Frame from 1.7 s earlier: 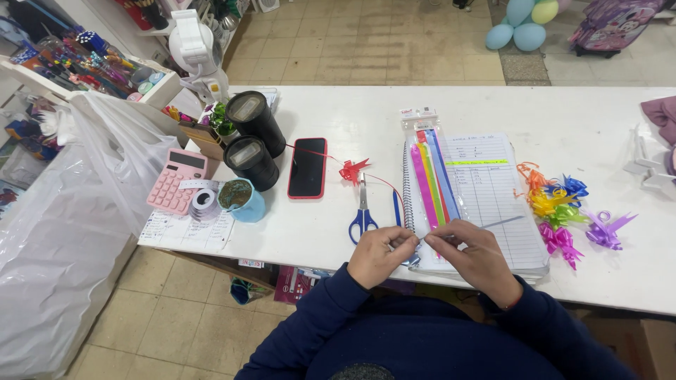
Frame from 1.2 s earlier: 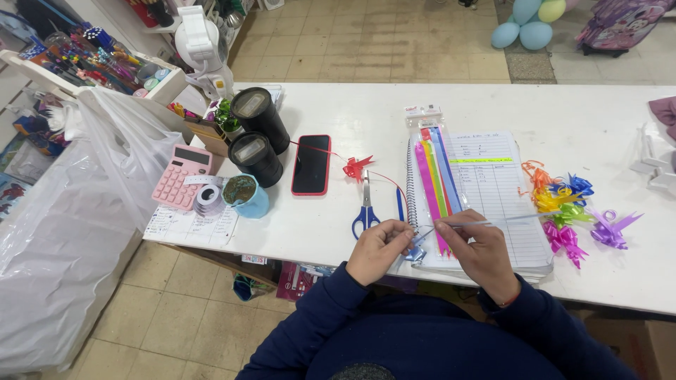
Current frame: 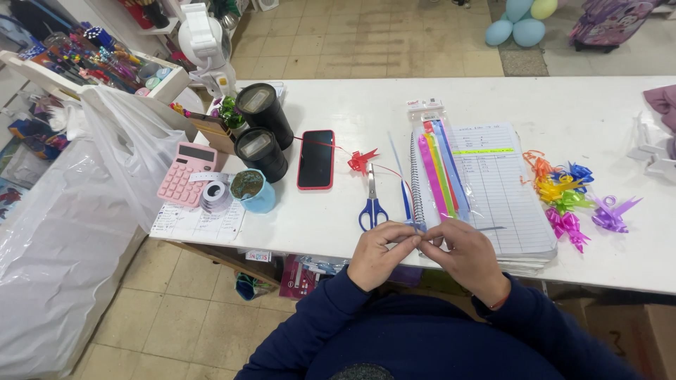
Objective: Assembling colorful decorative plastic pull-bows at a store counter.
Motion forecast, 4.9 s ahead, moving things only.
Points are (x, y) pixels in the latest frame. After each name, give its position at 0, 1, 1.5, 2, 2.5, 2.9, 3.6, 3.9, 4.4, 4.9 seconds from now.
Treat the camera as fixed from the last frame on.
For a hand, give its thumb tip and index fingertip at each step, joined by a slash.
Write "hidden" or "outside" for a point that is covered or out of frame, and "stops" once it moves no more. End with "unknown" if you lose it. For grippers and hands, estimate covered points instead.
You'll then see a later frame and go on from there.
light blue pull-bow: (418, 228) (443, 267) (464, 260) (433, 232) (408, 231) (388, 209) (329, 224) (318, 272) (330, 245) (340, 248)
blue-handled scissors: (372, 201) (372, 201) (372, 201) (372, 201) (372, 201) (372, 201) (372, 201) (367, 201) (377, 212) (354, 225)
left hand: (415, 240)/(418, 234) (446, 255)/(452, 247) (463, 251)/(468, 246) (427, 211)/(430, 207) (406, 215)/(410, 213) (368, 196)/(374, 190) (309, 210)/(316, 204) (312, 245)/(323, 242) (331, 225)/(341, 223) (344, 232)/(339, 225)
right hand: (422, 244)/(428, 238) (453, 260)/(450, 251) (481, 262)/(481, 266) (516, 241)/(514, 256) (431, 243)/(430, 239) (426, 258)/(429, 258) (376, 252)/(377, 241) (360, 205)/(379, 197) (382, 223)/(388, 212) (354, 227)/(363, 247)

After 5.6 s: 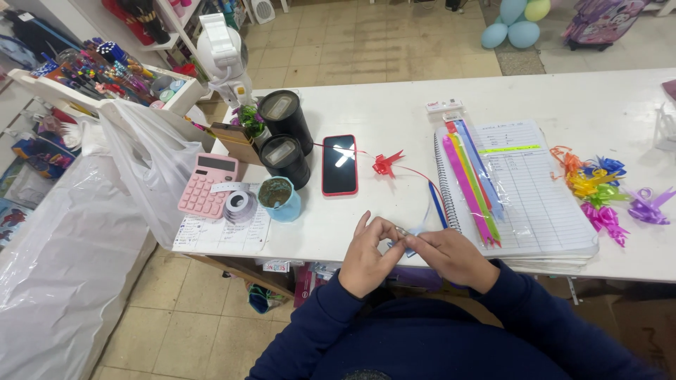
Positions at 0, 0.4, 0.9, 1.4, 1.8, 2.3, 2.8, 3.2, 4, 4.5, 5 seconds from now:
light blue pull-bow: (411, 239) (401, 212) (436, 210) (436, 206) (421, 214) (431, 210) (433, 224) (431, 217) (424, 217) (406, 212) (397, 201)
blue-handled scissors: (414, 239) (493, 256) (470, 228) (469, 250) (513, 198) (478, 229) (474, 231) (468, 225) (474, 246) (512, 243) (504, 241)
left hand: (402, 243)/(392, 238) (398, 216)/(388, 218) (421, 221)/(411, 221) (427, 223)/(417, 222) (414, 214)/(406, 217) (413, 211)/(402, 210) (412, 217)/(404, 212) (437, 220)/(417, 195) (440, 217)/(421, 201) (422, 210)/(401, 201) (405, 202)/(384, 192)
right hand: (412, 237)/(426, 259) (493, 246)/(510, 278) (453, 233)/(464, 239) (458, 251)/(471, 258) (494, 205)/(507, 213) (471, 230)/(467, 232) (460, 205)/(459, 235) (455, 208)/(452, 225) (450, 213)/(457, 244) (513, 212)/(509, 254) (490, 217)/(489, 247)

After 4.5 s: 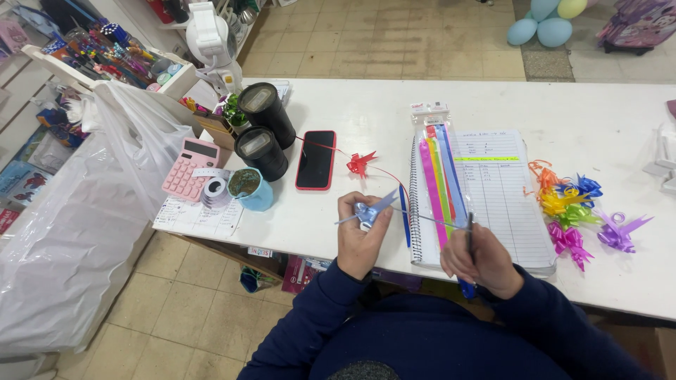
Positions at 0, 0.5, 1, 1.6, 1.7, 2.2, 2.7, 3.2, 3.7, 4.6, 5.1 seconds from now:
light blue pull-bow: (368, 212) (360, 201) (406, 218) (444, 201) (485, 204) (578, 204) (600, 212) stops
blue-handled scissors: (469, 253) (462, 251) (454, 259) (562, 256) (614, 245) (673, 258) (608, 244) (458, 252) (443, 264) (446, 216) (450, 221)
red pull-bow: (359, 164) (359, 164) (359, 164) (359, 164) (359, 164) (359, 164) (359, 164) (359, 164) (370, 164) (412, 233) (426, 230)
left hand: (389, 212)/(370, 200) (376, 202)/(357, 190) (424, 221)/(409, 205) (445, 194)/(432, 186) (488, 205)/(474, 194) (567, 220)/(581, 169) (509, 211)/(512, 180) (391, 216)/(392, 210) (369, 173)/(370, 176) (427, 219)/(429, 217) (436, 227)/(438, 225)
right hand: (479, 222)/(472, 263) (457, 225)/(455, 254) (439, 220)/(446, 256) (601, 228)/(554, 256) (665, 222)/(599, 239) outside/(659, 244) (636, 220)/(591, 219) (451, 234)/(435, 233) (439, 242)/(421, 245) (438, 215)/(442, 221) (441, 224)/(443, 227)

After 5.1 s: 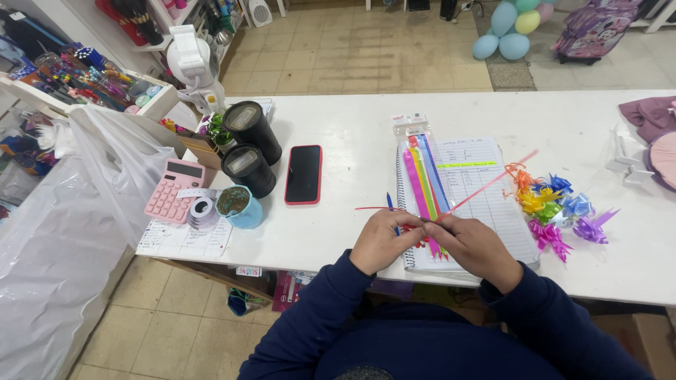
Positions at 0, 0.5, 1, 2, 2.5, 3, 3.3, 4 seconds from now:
blue-handled scissors: (438, 225) (474, 269) (457, 269) (438, 231) (440, 228) (474, 270) (497, 263) (450, 243)
red pull-bow: (417, 235) (389, 211) (372, 207) (409, 230) (407, 218) (373, 201) (366, 203) (422, 227)
left hand: (426, 231)/(427, 230) (394, 213)/(392, 210) (363, 198)/(369, 193) (399, 222)/(404, 210) (413, 231)/(416, 226) (385, 211)/(384, 207) (361, 198)/(362, 195) (416, 227)/(416, 224)
right hand: (431, 229)/(431, 232) (463, 240)/(481, 269) (446, 255)/(458, 283) (426, 220)/(424, 235) (422, 229)/(422, 229) (472, 243)/(482, 272) (491, 229)/(496, 261) (430, 237)/(431, 245)

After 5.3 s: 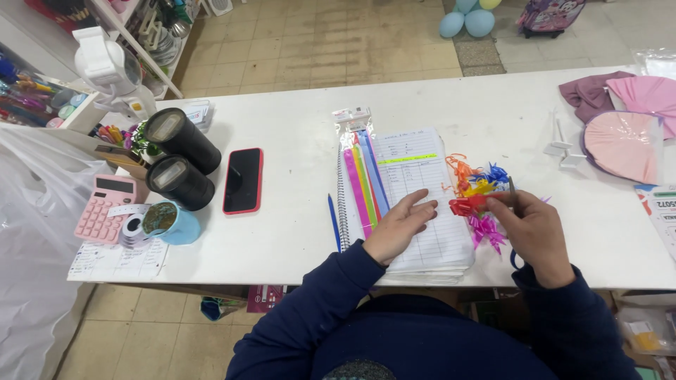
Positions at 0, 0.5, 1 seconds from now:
blue-handled scissors: (514, 216) (487, 224) (299, 207)
left hand: (428, 208)/(430, 193) (474, 264)/(461, 217) (302, 220)/(294, 213)
right hand: (491, 202)/(489, 198) (488, 208)/(476, 190) (410, 237)/(409, 222)

